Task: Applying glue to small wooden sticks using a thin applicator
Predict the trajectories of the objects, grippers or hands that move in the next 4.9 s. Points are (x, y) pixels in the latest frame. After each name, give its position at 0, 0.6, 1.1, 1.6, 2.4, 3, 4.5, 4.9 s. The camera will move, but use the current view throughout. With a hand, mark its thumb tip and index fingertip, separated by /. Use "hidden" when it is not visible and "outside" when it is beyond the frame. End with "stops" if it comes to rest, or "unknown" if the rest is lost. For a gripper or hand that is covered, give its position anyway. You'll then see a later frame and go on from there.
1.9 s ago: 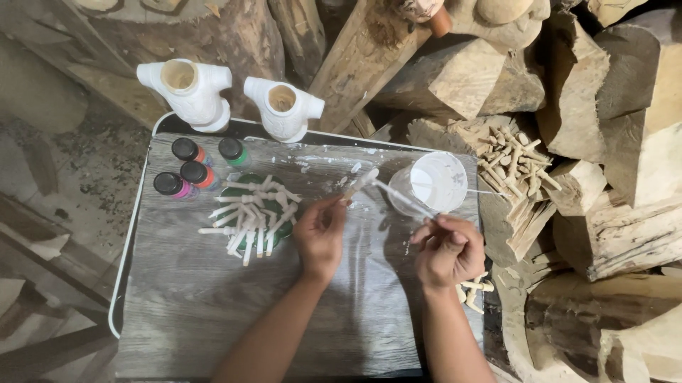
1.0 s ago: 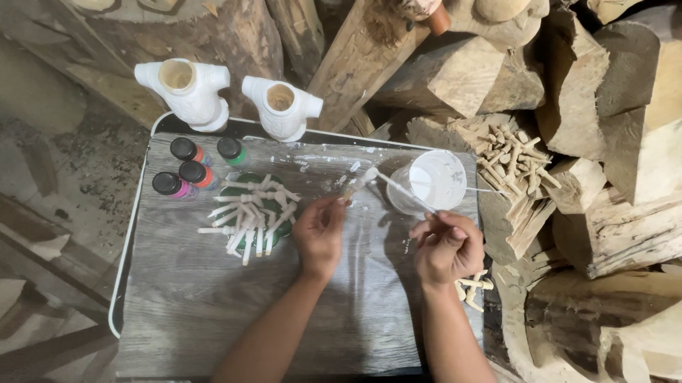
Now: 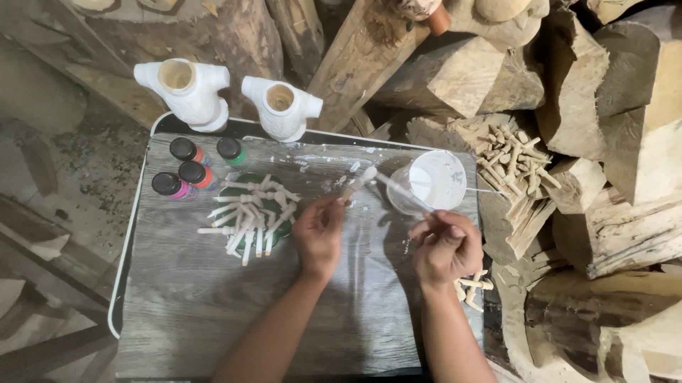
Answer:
thin white applicator brush: (408, 197) (398, 202) (392, 204) (404, 206) (386, 210) (413, 213) (469, 198) (395, 200)
right hand: (462, 231)/(442, 218) (458, 237)/(435, 227) (442, 238)/(423, 228) (467, 239)/(440, 227) (440, 240)/(419, 232) (490, 250)/(462, 236) (538, 234)/(514, 220) (449, 219)/(429, 215)

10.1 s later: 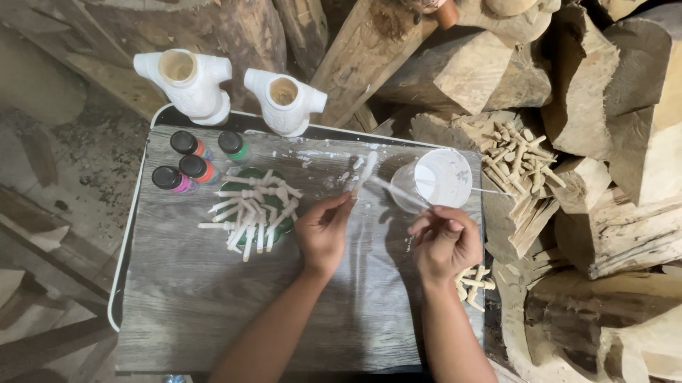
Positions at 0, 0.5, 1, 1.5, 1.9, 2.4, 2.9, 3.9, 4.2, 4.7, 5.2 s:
thin white applicator brush: (403, 195) (405, 193) (399, 192) (404, 194) (402, 199) (466, 200) (446, 186) (410, 198) (404, 198) (399, 197) (406, 198)
right hand: (460, 225)/(437, 216) (466, 229)/(444, 218) (460, 226)/(438, 216) (468, 226)/(447, 216) (462, 225)/(439, 217) (526, 243)/(506, 225) (473, 187)/(457, 184) (475, 218)/(451, 212) (463, 213)/(441, 207) (454, 211)/(433, 207) (461, 215)/(440, 210)

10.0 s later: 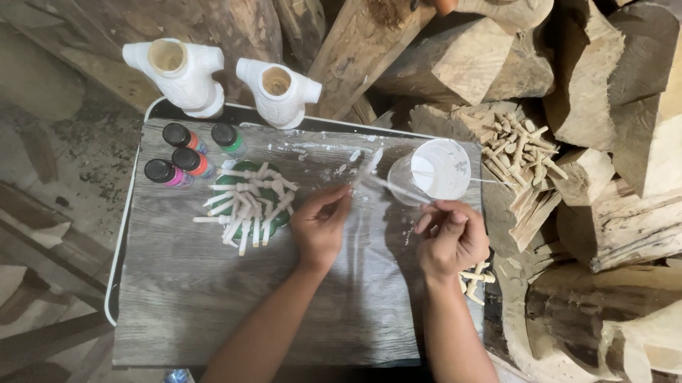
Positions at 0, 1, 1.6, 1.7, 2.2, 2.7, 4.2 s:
thin white applicator brush: (403, 191) (404, 192) (408, 187) (408, 194) (400, 194) (466, 188) (452, 182)
right hand: (464, 214)/(440, 207) (468, 212)/(444, 204) (466, 207)/(444, 201) (469, 214)/(445, 208) (457, 210)/(436, 206) (524, 226)/(503, 211) (468, 183)/(453, 179)

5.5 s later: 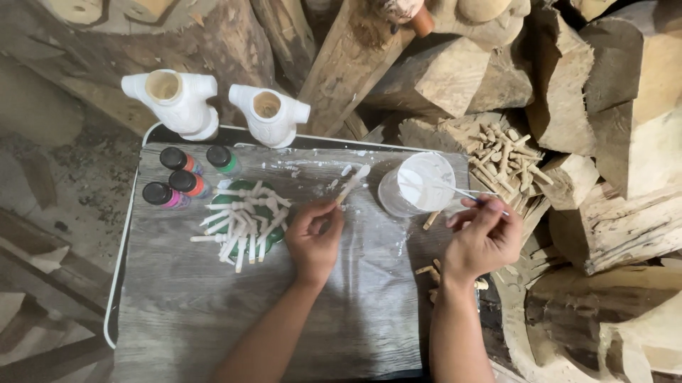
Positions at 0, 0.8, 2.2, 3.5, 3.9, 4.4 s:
thin white applicator brush: (456, 191) (382, 203) (382, 204) (381, 207) (387, 201) (384, 206)
right hand: (503, 206)/(485, 201) (440, 212)/(419, 212) (436, 216)/(417, 214) (432, 220)/(414, 216) (440, 215)/(420, 212) (435, 214)/(416, 213)

